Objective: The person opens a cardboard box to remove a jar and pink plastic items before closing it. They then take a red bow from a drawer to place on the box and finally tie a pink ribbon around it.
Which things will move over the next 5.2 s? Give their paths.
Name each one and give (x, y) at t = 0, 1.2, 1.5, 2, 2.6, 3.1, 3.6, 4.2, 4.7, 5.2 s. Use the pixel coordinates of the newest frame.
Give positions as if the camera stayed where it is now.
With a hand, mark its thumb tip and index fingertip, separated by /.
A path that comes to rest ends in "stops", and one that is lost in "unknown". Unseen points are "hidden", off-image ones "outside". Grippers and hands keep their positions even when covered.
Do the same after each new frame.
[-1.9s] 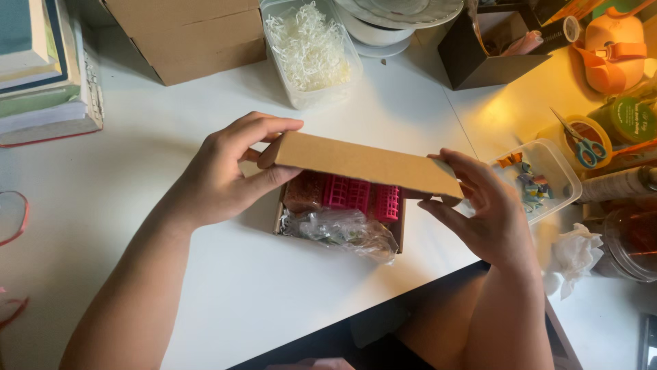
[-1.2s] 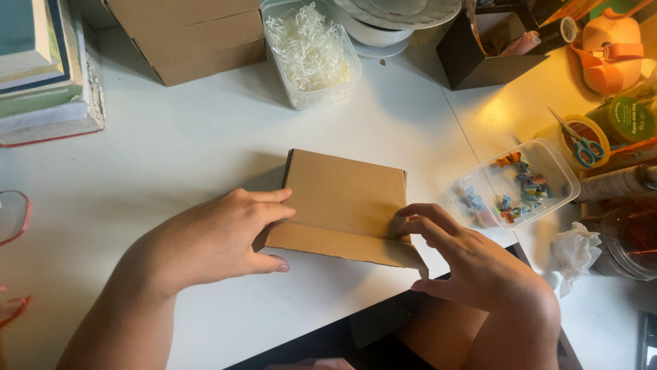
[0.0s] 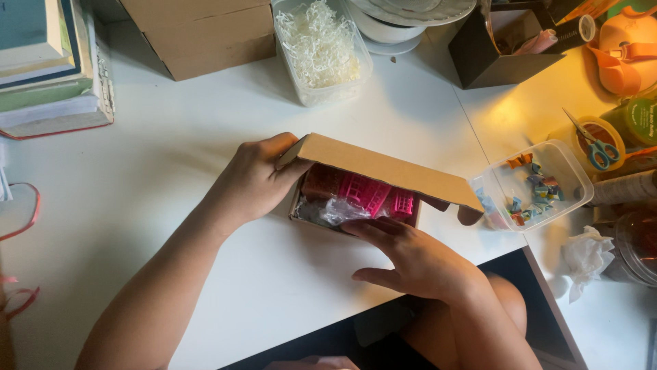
small cardboard mailer box: (361, 190) (358, 185) (362, 191) (361, 199) (362, 204) (370, 185) (370, 151) (369, 156) (366, 170) (366, 170)
red-lidded spice jar: (321, 182) (321, 182) (321, 182) (321, 182) (321, 182) (321, 182) (321, 182) (321, 182) (321, 182) (329, 212)
clear plastic packet: (337, 214) (332, 215) (366, 217) (366, 217) (366, 217) (366, 217) (366, 217) (366, 217) (367, 249) (348, 253)
left hand: (314, 159)/(304, 153) (308, 161)/(324, 141) (299, 194)/(319, 161) (290, 227)/(306, 202) (310, 267)/(297, 234) (328, 187)/(302, 147) (331, 162)/(310, 153) (323, 172)/(309, 121) (315, 218)/(303, 184) (333, 247)/(333, 193)
right hand: (359, 278)/(347, 223) (346, 225)/(346, 192) (435, 245)/(455, 221) (416, 274)/(415, 232) (405, 267)/(405, 231) (462, 197)/(489, 188) (441, 182)/(457, 166) (410, 169)/(418, 144) (408, 226)/(407, 211) (362, 267)/(354, 255)

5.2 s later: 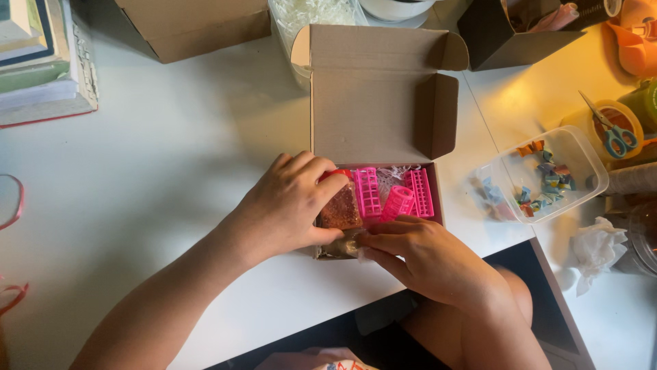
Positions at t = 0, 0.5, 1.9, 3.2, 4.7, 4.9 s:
small cardboard mailer box: (374, 156) (374, 156) (380, 153) (398, 154) (393, 144) (392, 144)
red-lidded spice jar: (338, 200) (330, 182) (335, 194) (379, 205) (425, 188) (394, 199)
pink plastic hair roller: (397, 203) (380, 210) (411, 190) (426, 192) stops
clear plastic packet: (356, 245) (404, 246) stops
left hand: (339, 234)/(340, 179) (322, 222)/(330, 164) (328, 231)/(339, 175) (333, 210)/(326, 178) (351, 215)/(343, 205) (336, 197)/(332, 188)
right hand: (368, 256)/(360, 244) (362, 221)/(359, 201) (352, 241)/(348, 225) (387, 243)/(371, 170) (417, 216)/(426, 149) (388, 225)/(393, 158)

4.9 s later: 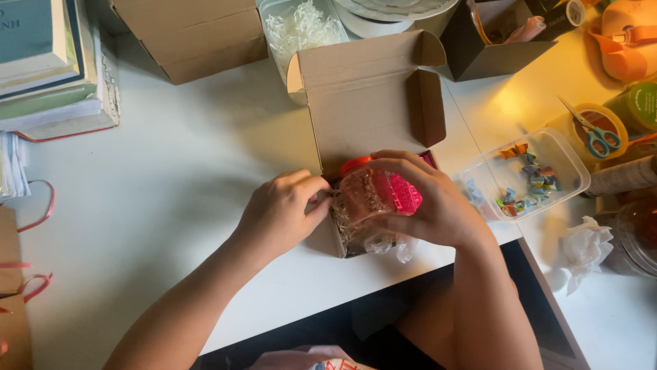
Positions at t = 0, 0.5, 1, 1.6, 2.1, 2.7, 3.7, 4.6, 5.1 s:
small cardboard mailer box: (377, 151) (372, 156) (374, 156) (371, 164) (370, 166) (366, 167) stops
red-lidded spice jar: (365, 192) (353, 202) (355, 202) (353, 203) (347, 206) (340, 203) (330, 203) (321, 212) (332, 212)
pink plastic hair roller: hidden hidden hidden (373, 195) (373, 195) (373, 195) (354, 192) (354, 188) (366, 184)
pink plastic hair roller: (404, 193) (404, 193) (404, 193) (404, 193) (404, 193) (404, 193) hidden hidden (389, 197)
pink plastic hair roller: (423, 179) (423, 179) (423, 179) (420, 181) (416, 185) (412, 188) hidden (410, 184) (414, 189)
left hand: (327, 201)/(323, 193) (332, 206)/(327, 193) (337, 208)/(337, 198) (352, 237)/(354, 208) (349, 234)/(352, 197) (338, 230)/(346, 202) (327, 234)/(334, 202) (315, 244)/(324, 212) (329, 245)/(335, 213)
right hand: (374, 224)/(375, 163) (350, 233)/(338, 184) (357, 237)/(340, 188) (424, 207)/(423, 179) (424, 212)/(415, 189) (427, 213)/(410, 192) (354, 228)/(346, 198) (351, 222)/(347, 207) (370, 218)/(368, 192)

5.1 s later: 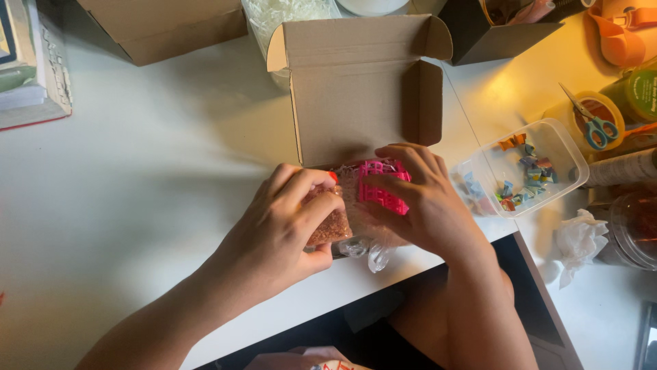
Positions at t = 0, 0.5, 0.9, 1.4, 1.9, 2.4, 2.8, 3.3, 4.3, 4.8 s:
small cardboard mailer box: (362, 149) (362, 149) (362, 149) (362, 149) (362, 149) (359, 151) (358, 149) (359, 150) (370, 155) (382, 197)
red-lidded spice jar: (327, 210) (339, 200) (341, 199) (338, 200) (330, 191) (331, 193) (330, 190) (333, 188) (337, 192) hidden
pink plastic hair roller: (371, 183) (381, 192) (381, 192) (381, 192) (381, 192) (381, 192) (381, 192) (381, 192) (381, 192) hidden
clear plastic packet: (370, 245) (370, 245) (374, 245) (367, 241) (383, 238) (397, 234) (404, 236) stops
left hand: (324, 246)/(332, 211) (336, 228)/(346, 201) (338, 233)/(342, 207) (348, 230)/(341, 202) (369, 256)/(363, 221) (384, 285)/(387, 260) (363, 259)/(345, 244) (368, 251)/(366, 224) (299, 147)/(299, 94) (331, 237)/(313, 191)
right hand: (368, 212)/(367, 184) (409, 200)/(409, 173) (391, 266)/(381, 250) (391, 291)/(367, 253) (404, 223)/(397, 176) (433, 207)/(431, 182) (429, 208)/(428, 184) (421, 207)/(413, 183) (470, 150)/(502, 132) (467, 194)/(478, 141)

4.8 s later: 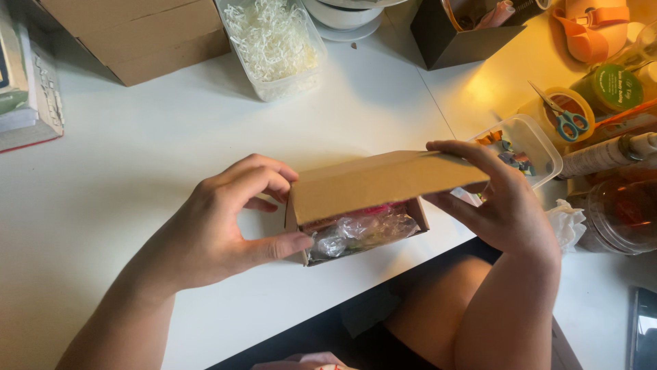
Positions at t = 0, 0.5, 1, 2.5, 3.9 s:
small cardboard mailer box: (359, 203) (362, 198) (360, 195) (345, 150) (367, 177)
left hand: (308, 245)/(289, 204) (297, 225)/(299, 179) (302, 251)/(306, 207) (308, 215)/(305, 167) (283, 192)/(292, 132)
right hand: (436, 192)/(440, 143) (441, 191)/(442, 151) (434, 204)/(432, 164) (399, 181)/(395, 138) (421, 208)/(426, 154)

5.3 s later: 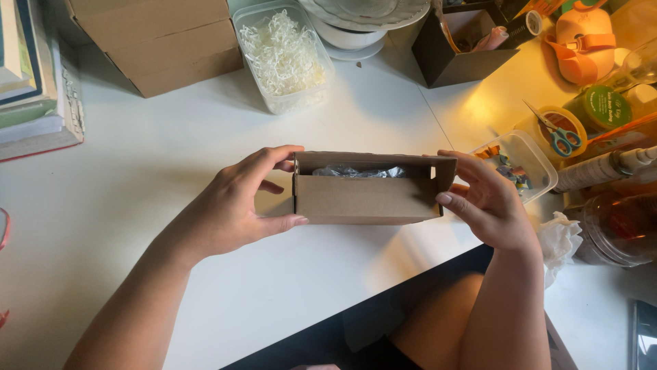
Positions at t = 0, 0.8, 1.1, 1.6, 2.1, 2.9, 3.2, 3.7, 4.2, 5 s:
small cardboard mailer box: (368, 190) (364, 191) (362, 191) (362, 191) (364, 192) (358, 203) stops
left hand: (303, 222)/(304, 149) (299, 213)/(295, 197) (314, 218)/(290, 203) (312, 219)/(286, 208) (322, 221)/(322, 168) (307, 203)/(304, 182) (333, 231)/(313, 176) (330, 228)/(313, 173) (321, 227)/(306, 180) (315, 250)/(315, 157)
right hand: (445, 197)/(448, 152) (421, 215)/(432, 188) (412, 209)/(405, 170) (418, 198)/(403, 178) (425, 190)/(409, 167) (426, 197)/(412, 178) (428, 187)/(411, 173) (425, 185)/(416, 169) (382, 223)/(397, 179) (395, 243)/(390, 177)

